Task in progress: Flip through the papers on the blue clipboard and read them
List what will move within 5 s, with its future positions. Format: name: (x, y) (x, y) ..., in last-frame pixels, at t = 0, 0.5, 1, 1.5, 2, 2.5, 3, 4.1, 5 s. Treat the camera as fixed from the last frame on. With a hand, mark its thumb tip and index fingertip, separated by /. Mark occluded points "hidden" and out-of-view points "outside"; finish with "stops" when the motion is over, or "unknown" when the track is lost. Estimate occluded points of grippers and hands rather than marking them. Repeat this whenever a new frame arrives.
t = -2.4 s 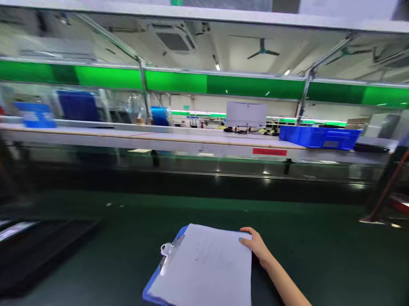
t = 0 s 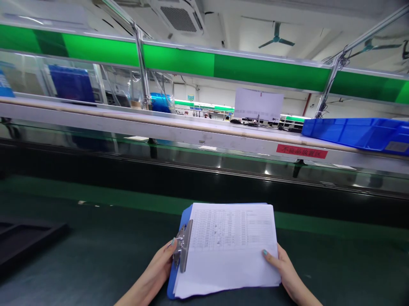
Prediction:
blue clipboard with papers: (225, 248) (224, 249) (224, 251) (224, 252) (224, 252) (224, 252) (217, 259) (217, 261) (211, 260)
left hand: (180, 237)/(188, 236) (177, 241)/(183, 249) (175, 241)/(169, 263) (175, 239)/(166, 261) (175, 238)/(165, 262) (176, 239)/(168, 261) (175, 239)/(172, 241) (179, 257)/(185, 240) (152, 242)/(128, 224)
right hand: (266, 250)/(261, 239) (265, 250)/(261, 240) (265, 250)/(260, 239) (266, 250)/(260, 239) (266, 249)/(260, 238) (266, 249)/(260, 237) (262, 262)/(259, 235) (258, 271)/(262, 233) (262, 280)/(259, 234)

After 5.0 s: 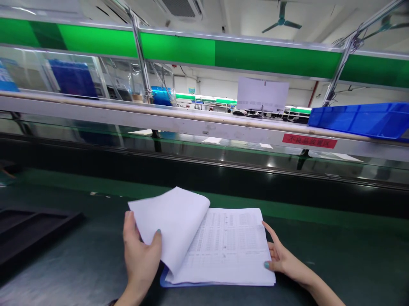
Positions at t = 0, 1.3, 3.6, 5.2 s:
left hand: (161, 229)/(137, 212) (180, 228)/(177, 218) unknown
right hand: (267, 265)/(264, 224) (264, 255)/(262, 226) (267, 253)/(266, 235) (268, 252)/(266, 233)

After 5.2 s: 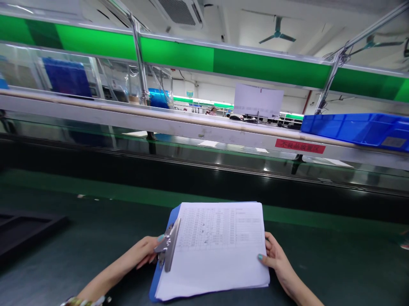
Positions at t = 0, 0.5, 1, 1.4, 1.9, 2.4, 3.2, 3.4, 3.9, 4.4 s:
blue clipboard with papers: (213, 247) (213, 245) (213, 245) (214, 245) (214, 246) (215, 244) (214, 244) (213, 243) (214, 243) (213, 237)

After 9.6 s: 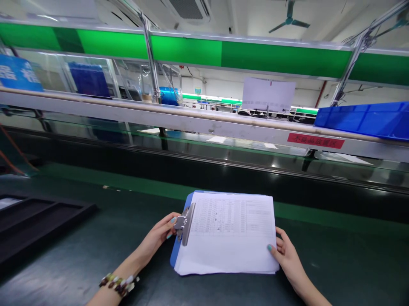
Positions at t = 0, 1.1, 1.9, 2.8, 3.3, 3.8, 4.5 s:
left hand: (178, 219)/(182, 222) (178, 218)/(183, 222) (171, 224)/(178, 227) (172, 225)/(173, 230) (180, 220)/(174, 229) (180, 220)/(177, 227) (180, 219)/(178, 226)

